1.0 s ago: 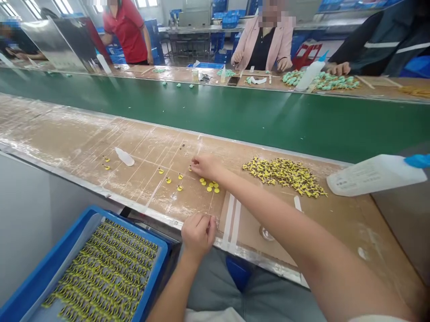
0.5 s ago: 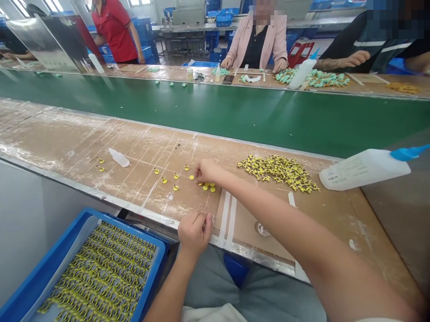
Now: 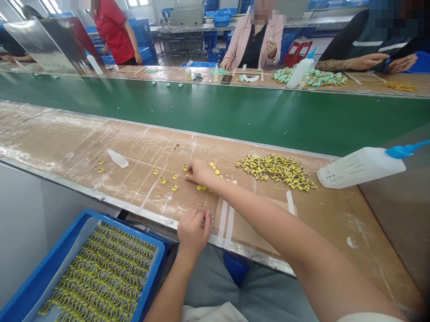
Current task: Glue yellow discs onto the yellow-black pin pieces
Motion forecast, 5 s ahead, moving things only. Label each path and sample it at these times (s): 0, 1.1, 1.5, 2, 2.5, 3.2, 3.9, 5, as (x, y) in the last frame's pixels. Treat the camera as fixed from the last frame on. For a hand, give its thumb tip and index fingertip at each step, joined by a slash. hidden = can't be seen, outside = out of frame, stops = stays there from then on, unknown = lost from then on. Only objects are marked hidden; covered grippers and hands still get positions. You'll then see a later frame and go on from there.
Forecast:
yellow disc: (187, 176) (285, 270) (278, 261) (258, 242) (239, 224) (243, 224) (242, 218) (240, 217)
yellow-black pin piece: hidden hidden hidden hidden (290, 184) (312, 194) (293, 200) (276, 223)
left hand: (207, 213)/(207, 222) (285, 271)/(284, 265) (285, 270)/(275, 258) (258, 242)/(254, 235) (242, 227)/(236, 217) (245, 228)/(239, 218) (244, 220)/(240, 213) (243, 221)/(240, 212)
right hand: (185, 177)/(189, 172) (300, 278)/(292, 277) (293, 276)/(286, 268) (289, 256)/(284, 243) (285, 185)/(289, 183) (317, 190)/(311, 192) (294, 204)/(293, 200) (281, 229)/(277, 226)

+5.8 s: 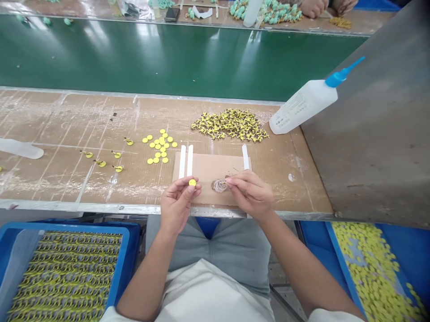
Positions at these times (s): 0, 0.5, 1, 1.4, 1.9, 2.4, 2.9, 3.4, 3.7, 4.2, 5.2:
yellow disc: (192, 182) (192, 182) (192, 183) (193, 185) (212, 195) (214, 196) (213, 195) (213, 196) (213, 196) (215, 197) (213, 199)
yellow-black pin piece: (226, 179) (226, 178) (226, 178) (239, 180) (223, 194) (220, 195) (218, 194) (217, 195) (217, 195) (218, 197) (216, 199)
left hand: (194, 186)/(192, 178) (194, 186)/(192, 178) (194, 185)/(192, 178) (194, 187)/(192, 179) (212, 197)/(213, 189) (214, 197)/(214, 188) (214, 198)/(215, 188) (215, 198)/(212, 190) (215, 199)/(212, 190) (216, 201)/(213, 192) (214, 205)/(211, 193)
right hand: (231, 185)/(226, 182) (232, 184)/(226, 179) (231, 184)/(224, 180) (244, 180)/(248, 174) (230, 196)/(231, 188) (226, 197)/(227, 190) (225, 198)/(226, 191) (225, 197)/(224, 193) (224, 197)/(225, 193) (225, 199)/(226, 196) (221, 200)/(222, 197)

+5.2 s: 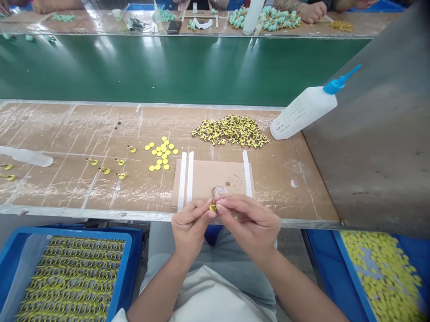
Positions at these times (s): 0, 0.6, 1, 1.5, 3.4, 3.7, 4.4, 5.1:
yellow disc: (212, 207) (215, 210) (214, 210) (214, 211) (180, 220) (163, 217) (118, 227) (122, 182)
yellow-black pin piece: (215, 207) (218, 209) (217, 210) (217, 210) (177, 223) (160, 219) (113, 227) (122, 180)
left hand: (213, 213)/(210, 201) (215, 215)/(215, 201) (215, 217)/(216, 203) (213, 220)/(216, 204) (179, 233)/(181, 210) (158, 233)/(162, 209) (114, 239)/(105, 230) (82, 213)/(91, 194)

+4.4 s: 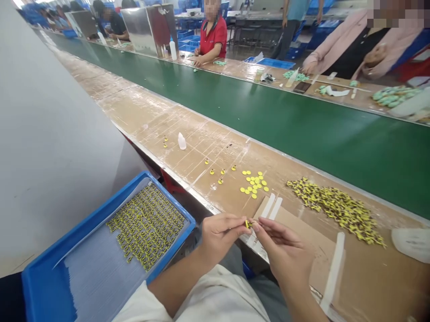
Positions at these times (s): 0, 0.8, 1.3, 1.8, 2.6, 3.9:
yellow disc: (247, 224) (237, 191) (229, 179) stops
yellow-black pin piece: (251, 224) (240, 190) (231, 177) stops
left hand: (249, 231)/(253, 224) (232, 201)/(230, 191) unknown
right hand: (254, 225)/(259, 220) (242, 188)/(241, 188) (230, 179)/(228, 179) (242, 185)/(244, 181) (275, 232)/(271, 231) (327, 236)/(325, 232)

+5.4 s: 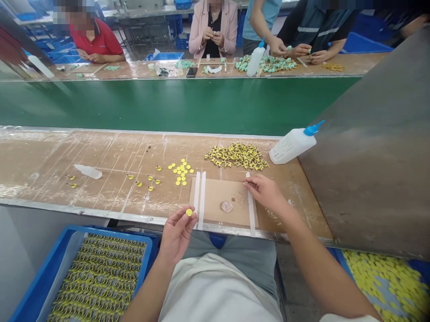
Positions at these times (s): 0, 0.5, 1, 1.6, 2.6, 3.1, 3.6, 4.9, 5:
yellow disc: (189, 212) (199, 213) (204, 208) (207, 204) (207, 205) (207, 206) (208, 211) (213, 217) (212, 217)
yellow-black pin piece: (247, 180) (255, 193) (252, 194) (233, 202) (232, 201) (232, 202) (230, 213) (218, 216) (217, 216)
left hand: (187, 215)/(187, 208) (197, 216)/(195, 209) (203, 211)/(202, 205) (207, 206)/(206, 200) unknown
right hand: (247, 184)/(243, 183) (256, 197)/(254, 193) (255, 197)/(252, 194) (235, 205)/(231, 202) (237, 207)/(233, 200) (236, 208)/(232, 202) (236, 213)/(234, 209) (224, 217)/(222, 214) (224, 217)/(221, 214)

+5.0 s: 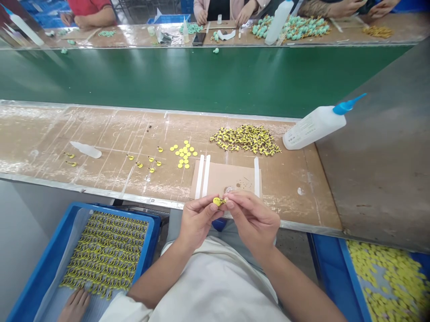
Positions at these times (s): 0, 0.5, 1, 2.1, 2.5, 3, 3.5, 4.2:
yellow disc: (216, 201) (217, 201) (216, 202) (215, 203) (216, 203) (216, 204) (214, 211) (212, 225)
yellow-black pin piece: (222, 201) (221, 201) (220, 201) (219, 203) (220, 203) (219, 204) (217, 210) (214, 221)
left hand: (218, 204)/(216, 195) (218, 205)/(216, 195) (218, 205)/(216, 196) (218, 209)/(215, 199) (219, 208)/(217, 198) (218, 210)/(216, 200) (218, 215)/(214, 207) (218, 235)/(207, 222)
right hand: (229, 202)/(227, 199) (228, 203)/(227, 200) (228, 203)/(226, 200) (225, 204)/(222, 201) (225, 204)/(224, 201) (224, 206)/(223, 201) (221, 209)/(220, 205) (216, 220)/(215, 213)

